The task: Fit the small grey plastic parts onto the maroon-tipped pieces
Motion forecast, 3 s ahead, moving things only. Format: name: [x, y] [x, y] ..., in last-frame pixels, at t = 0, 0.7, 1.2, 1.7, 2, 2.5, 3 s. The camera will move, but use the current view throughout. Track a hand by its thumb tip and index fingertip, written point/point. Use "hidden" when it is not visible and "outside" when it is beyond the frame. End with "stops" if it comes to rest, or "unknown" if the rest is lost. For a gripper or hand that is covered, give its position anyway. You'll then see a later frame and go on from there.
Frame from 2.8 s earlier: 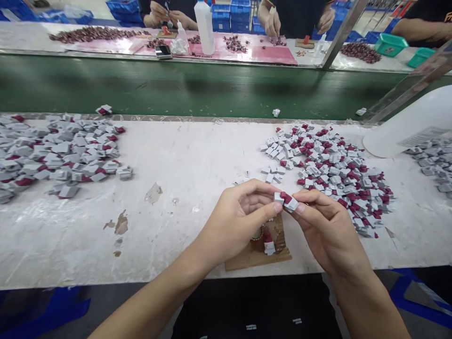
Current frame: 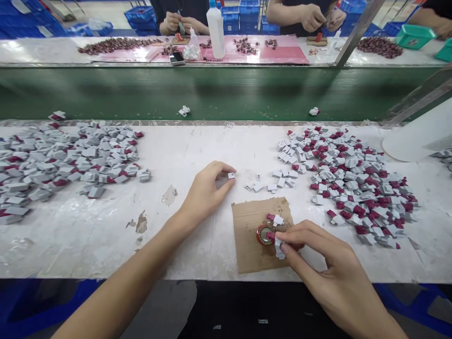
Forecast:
maroon-tipped grey plastic piece: [278, 244] [303, 209] [311, 196] [294, 198] [282, 190] [225, 123] [222, 108]
small grey plastic part: [232, 175] [264, 187] [292, 192] [288, 198] [283, 195] hidden hidden
maroon-tipped grey plastic piece: [314, 111] [314, 111] [314, 111] [314, 111] [314, 111] [253, 109] [284, 131]
left hand: [231, 179]/[234, 175] [270, 194]/[271, 186] [307, 202]/[295, 190] [297, 205]/[299, 199] [292, 203]/[294, 200] [229, 130]/[229, 129] [225, 109]/[223, 106]
right hand: [283, 245]/[272, 244] [310, 215]/[307, 206] [317, 200]/[314, 192] [305, 205]/[304, 200] [296, 202]/[298, 196] [249, 109]/[250, 101] [274, 131]/[279, 127]

